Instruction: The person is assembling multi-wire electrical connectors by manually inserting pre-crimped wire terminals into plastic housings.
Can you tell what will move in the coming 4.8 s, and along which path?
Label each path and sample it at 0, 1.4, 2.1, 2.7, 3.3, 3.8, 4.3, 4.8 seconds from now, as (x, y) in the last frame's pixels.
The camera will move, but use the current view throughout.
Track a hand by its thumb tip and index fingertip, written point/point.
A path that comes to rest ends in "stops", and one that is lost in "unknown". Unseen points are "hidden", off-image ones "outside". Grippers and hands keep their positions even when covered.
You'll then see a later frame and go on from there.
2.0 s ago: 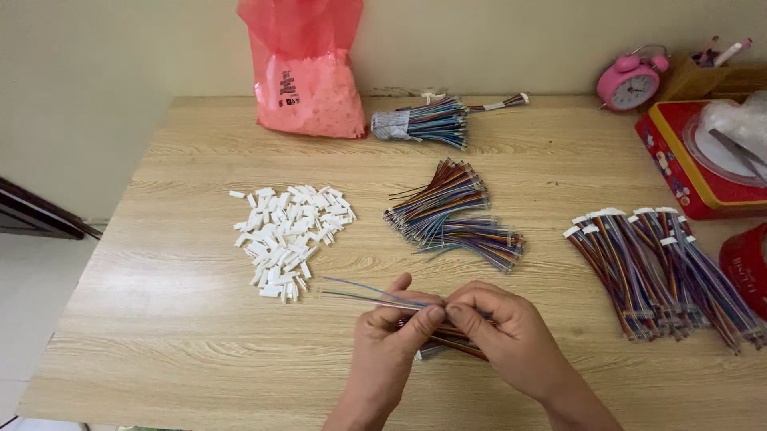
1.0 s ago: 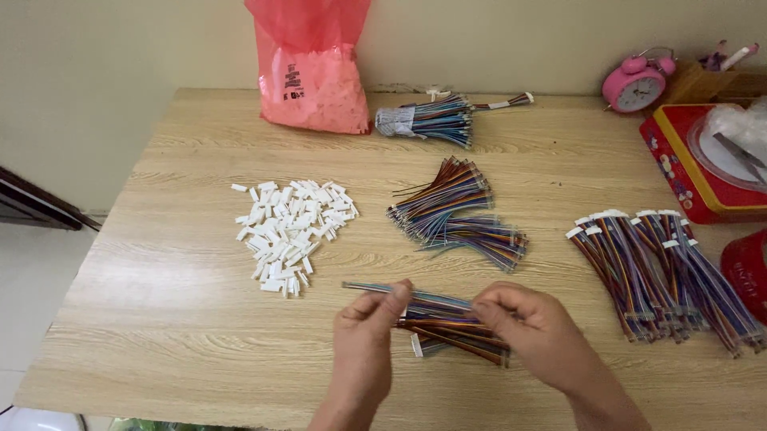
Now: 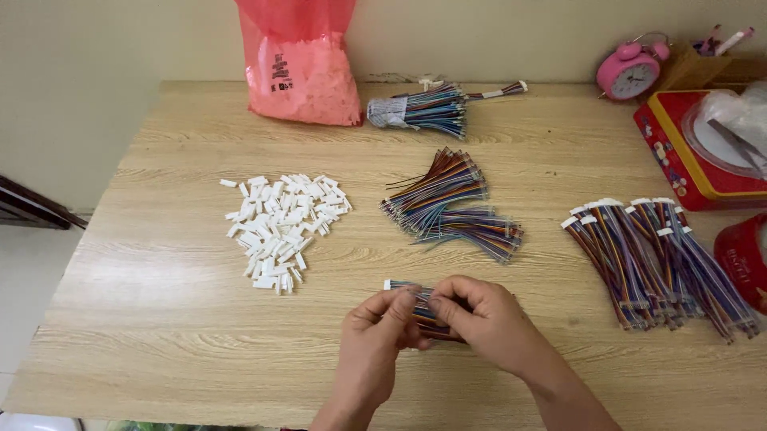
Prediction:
small bunch of blue and purple wires: (424, 298) (428, 299) (424, 304) (429, 304) (429, 308) (425, 316) stops
left hand: (406, 297)/(420, 294) (412, 300)/(424, 298) (408, 300)/(423, 309) (392, 302)/(391, 289) (408, 316)/(413, 325) (400, 307)/(410, 318) stops
right hand: (435, 301)/(436, 311) (441, 304)/(445, 305) (436, 313)/(436, 319) (439, 308)/(440, 317) (439, 310)/(445, 318) (432, 317)/(445, 323) stops

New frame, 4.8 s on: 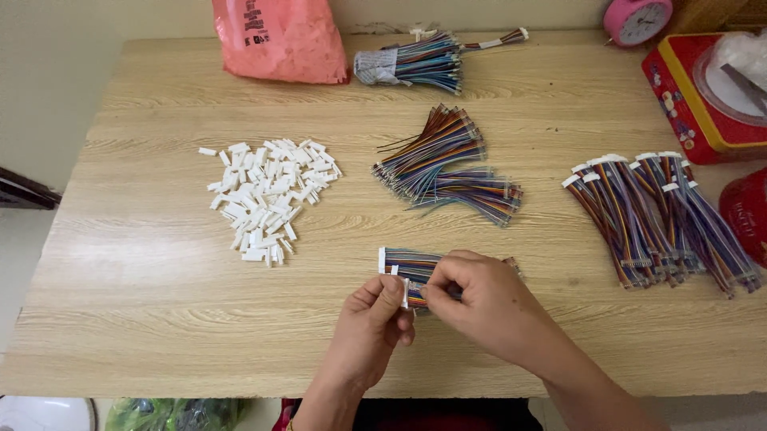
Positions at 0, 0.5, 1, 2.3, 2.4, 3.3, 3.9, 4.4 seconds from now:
left hand: (392, 278)/(405, 293) (394, 281)/(408, 293) (398, 281)/(413, 292) (400, 282)/(417, 292) (403, 283)/(416, 295) (399, 283)/(417, 294) (409, 285)/(421, 296) (411, 289)/(420, 300)

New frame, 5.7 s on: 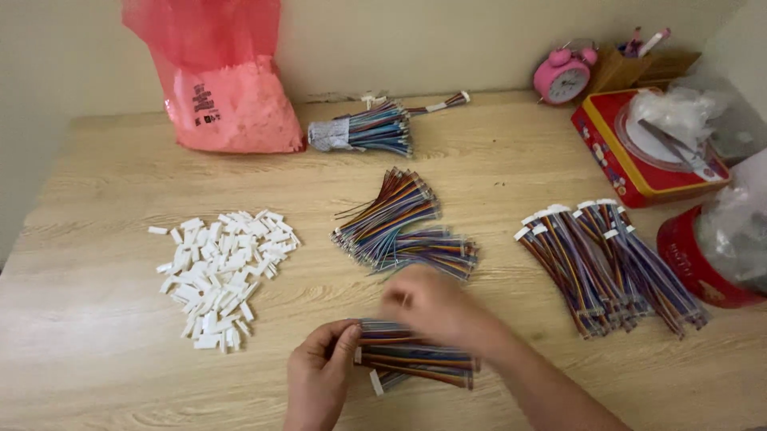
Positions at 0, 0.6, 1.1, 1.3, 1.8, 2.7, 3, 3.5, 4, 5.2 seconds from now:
bunch of multicolored crimped wires: (393, 215) (392, 212) (388, 205) (384, 223) (407, 180) (310, 352) (312, 363) (315, 369) (318, 370) (339, 385)
left hand: (356, 332)/(364, 327) (353, 342)/(350, 333) (355, 354)/(354, 340) (358, 363)/(356, 349) (357, 383)/(354, 366) (353, 375)/(363, 351) (344, 375)/(362, 355) (336, 371)/(358, 357) (334, 363)/(352, 371) (327, 370)/(341, 358)
right hand: (384, 307)/(390, 301) (417, 193)/(431, 186) (428, 175)/(433, 174) (421, 191)/(426, 190) (460, 163)/(460, 163) (385, 379)/(378, 380) (388, 388)/(380, 382) (400, 383)/(390, 381) (402, 388)/(395, 386) (354, 372)/(353, 338)

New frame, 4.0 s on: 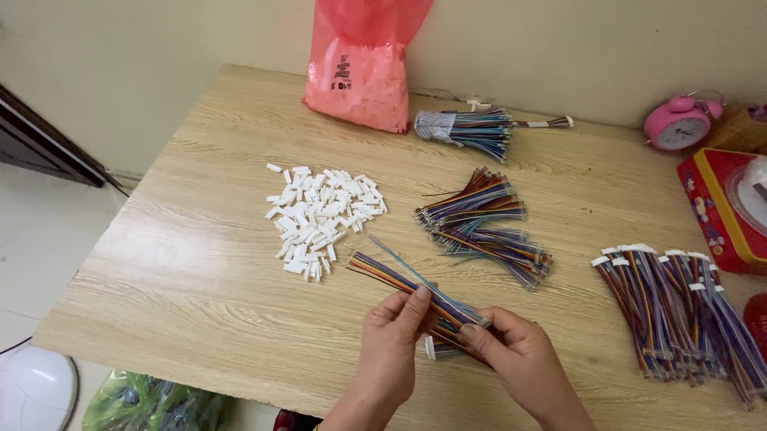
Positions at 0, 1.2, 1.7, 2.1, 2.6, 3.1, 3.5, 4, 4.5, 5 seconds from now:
bunch of multicolored crimped wires: (413, 289) (433, 302) (438, 317) (455, 340) (445, 321) (444, 329) stops
left hand: (421, 291)/(432, 305) (415, 295)/(426, 291) (427, 303)/(438, 298) (431, 304)/(440, 299) (431, 303)/(442, 299) (431, 307)/(443, 302) (412, 294)/(438, 304) (430, 307)/(441, 306) (428, 310)/(434, 307) (432, 312)/(438, 310)
right hand: (471, 332)/(462, 331) (440, 300)/(442, 276) (436, 313)/(424, 312) (440, 313)/(431, 316) (442, 314)/(438, 318) (439, 317)/(430, 323) (445, 316)/(440, 326) (446, 317)/(435, 317) stops

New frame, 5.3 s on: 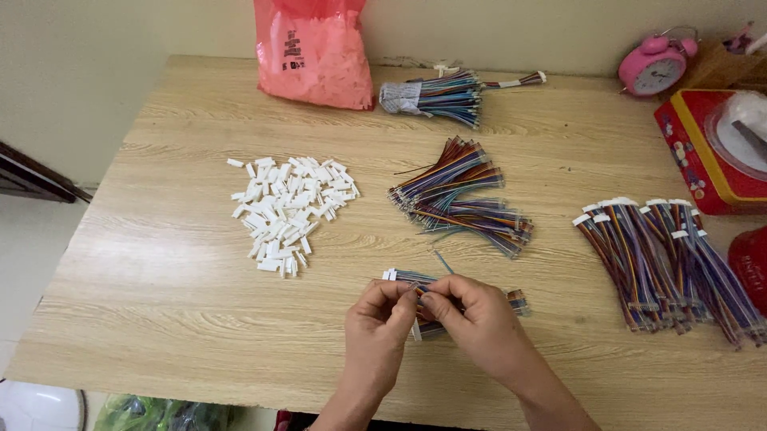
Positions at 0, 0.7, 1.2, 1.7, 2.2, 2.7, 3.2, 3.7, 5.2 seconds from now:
bunch of multicolored crimped wires: (425, 311) (425, 312) (423, 312) (415, 299) (423, 301) (416, 306) (431, 315) (429, 310) (456, 317)
small white plastic connector housing: hidden hidden hidden hidden hidden (359, 277) (399, 299) (398, 299) (411, 308)
left hand: (411, 296)/(415, 296) (410, 298)/(412, 298) (392, 286)/(415, 298) (401, 282)/(409, 294) (321, 252)/(307, 246) (363, 274)/(364, 274) (400, 302)/(406, 296) (393, 301)/(395, 283) (401, 308)/(419, 289)
right hand: (426, 299)/(423, 301) (426, 299)/(419, 303) (427, 300)/(423, 310) (422, 295)/(415, 298) (417, 291)/(415, 301) (408, 292)/(407, 299) (422, 298)/(420, 309) (428, 306)/(424, 314) (434, 326)/(438, 329)

